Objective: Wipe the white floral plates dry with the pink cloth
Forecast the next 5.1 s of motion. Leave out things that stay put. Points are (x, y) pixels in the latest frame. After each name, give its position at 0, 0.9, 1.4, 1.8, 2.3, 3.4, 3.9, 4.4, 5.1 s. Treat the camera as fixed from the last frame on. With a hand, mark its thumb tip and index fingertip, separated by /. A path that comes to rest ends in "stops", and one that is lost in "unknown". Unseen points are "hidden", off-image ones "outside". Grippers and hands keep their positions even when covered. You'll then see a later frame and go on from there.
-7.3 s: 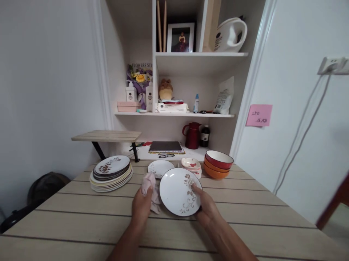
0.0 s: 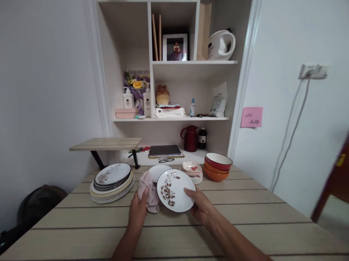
white floral plate: (176, 191) (171, 207) (173, 207) (174, 204) (176, 203) (185, 191) (175, 206) (187, 190) (185, 196)
pink cloth: hidden (155, 189) (160, 188) (168, 194) (166, 190) (187, 205) (172, 195) (179, 197) (187, 207)
right hand: (183, 191)/(184, 182) (182, 194)/(172, 194) (183, 192)/(170, 193) (185, 190)/(175, 190) (187, 188)/(177, 188) (197, 180)/(180, 183) (189, 188)/(174, 190) (200, 179)/(184, 180) (195, 184)/(179, 188)

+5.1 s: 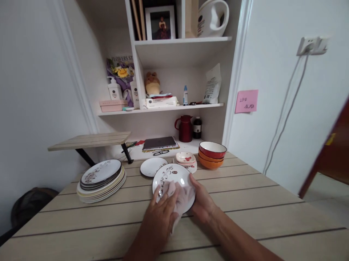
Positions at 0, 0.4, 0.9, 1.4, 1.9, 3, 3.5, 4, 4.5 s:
white floral plate: (174, 188) (166, 207) (176, 185) (177, 189) (172, 195) (172, 194) (164, 207) (176, 187) (164, 208)
pink cloth: (177, 199) (158, 189) (175, 195) (163, 193) (165, 195) (174, 192) (165, 189) (177, 194) (168, 190)
left hand: (179, 216)/(182, 194) (162, 201)/(162, 182) (171, 207)/(176, 188) (161, 201)/(157, 181) (158, 199)/(161, 194) (169, 208)/(179, 195) (173, 207)/(172, 187) (174, 208)/(179, 196) (178, 209)/(179, 196)
right hand: (186, 175)/(170, 180) (177, 184)/(165, 187) (190, 171)/(175, 174) (189, 176)/(176, 179) (182, 180)/(174, 179) (185, 176)/(170, 180) (178, 182)/(164, 185) (190, 172)/(175, 177) (177, 183)/(164, 188)

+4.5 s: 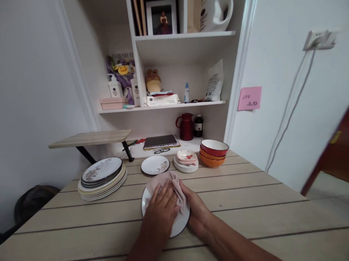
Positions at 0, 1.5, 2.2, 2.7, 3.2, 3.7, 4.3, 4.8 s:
white floral plate: (166, 206) (170, 201) (176, 192) (173, 195) (171, 203) (164, 219) (174, 195) (171, 201)
pink cloth: (169, 188) (163, 189) (162, 186) (176, 198) (154, 191) (166, 178) (177, 196) (179, 201)
left hand: (180, 207)/(181, 194) (161, 198)/(165, 183) (161, 197)/(166, 183) (190, 220)/(195, 206) (149, 191)/(150, 190) (156, 167)/(155, 170) (158, 202)/(171, 188) (173, 245)/(178, 214)
right hand: (178, 181)/(166, 186) (183, 178)/(169, 182) (189, 172)/(174, 176) (185, 176)/(170, 185) (182, 180)/(168, 185) (175, 184)/(161, 192) (183, 176)/(172, 179) (180, 179)/(166, 186)

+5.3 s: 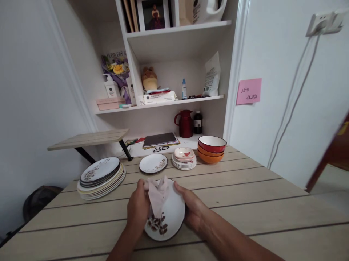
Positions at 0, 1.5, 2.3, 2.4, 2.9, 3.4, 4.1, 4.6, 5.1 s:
white floral plate: (162, 210) (170, 194) (160, 208) (162, 204) (160, 208) (170, 195) (170, 194) (169, 195) (160, 208)
pink cloth: (157, 194) (169, 192) (169, 205) (173, 203) (171, 203) (168, 197) (169, 198) (161, 196) (162, 195)
left hand: (149, 191)/(151, 189) (155, 202)/(159, 178) (173, 210)/(171, 187) (182, 224)/(179, 193) (171, 208)/(180, 198) (167, 205)/(173, 193) (166, 206)/(173, 194) (158, 201)/(164, 187) (160, 200)/(166, 186)
right hand: (173, 182)/(163, 188) (181, 174)/(168, 179) (174, 182)/(162, 188) (176, 181)/(162, 189) (173, 182)/(161, 190) (181, 174)/(167, 180) (182, 173)/(167, 179) (179, 175)/(166, 180) (172, 181)/(160, 186)

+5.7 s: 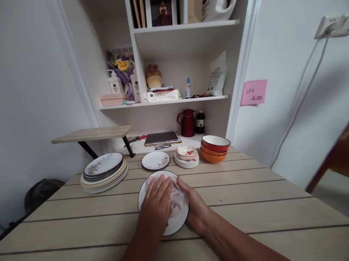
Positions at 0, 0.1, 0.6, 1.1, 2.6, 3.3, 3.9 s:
white floral plate: (164, 203) (163, 203) (168, 199) (166, 199) (166, 205) (165, 205) (172, 191)
pink cloth: (172, 197) (170, 196) (164, 189) (175, 193) (169, 191) (155, 182) (167, 188)
left hand: (167, 199)/(175, 184) (167, 196)/(173, 182) (162, 195)/(166, 184) (179, 205)/(187, 193) (172, 201)/(179, 188) (164, 195)/(169, 178) (174, 208)/(179, 191)
right hand: (177, 177)/(164, 182) (176, 178)/(164, 182) (179, 176)/(166, 182) (179, 176)/(166, 184) (176, 179)/(166, 185) (175, 180)/(166, 183) (186, 171)/(170, 176)

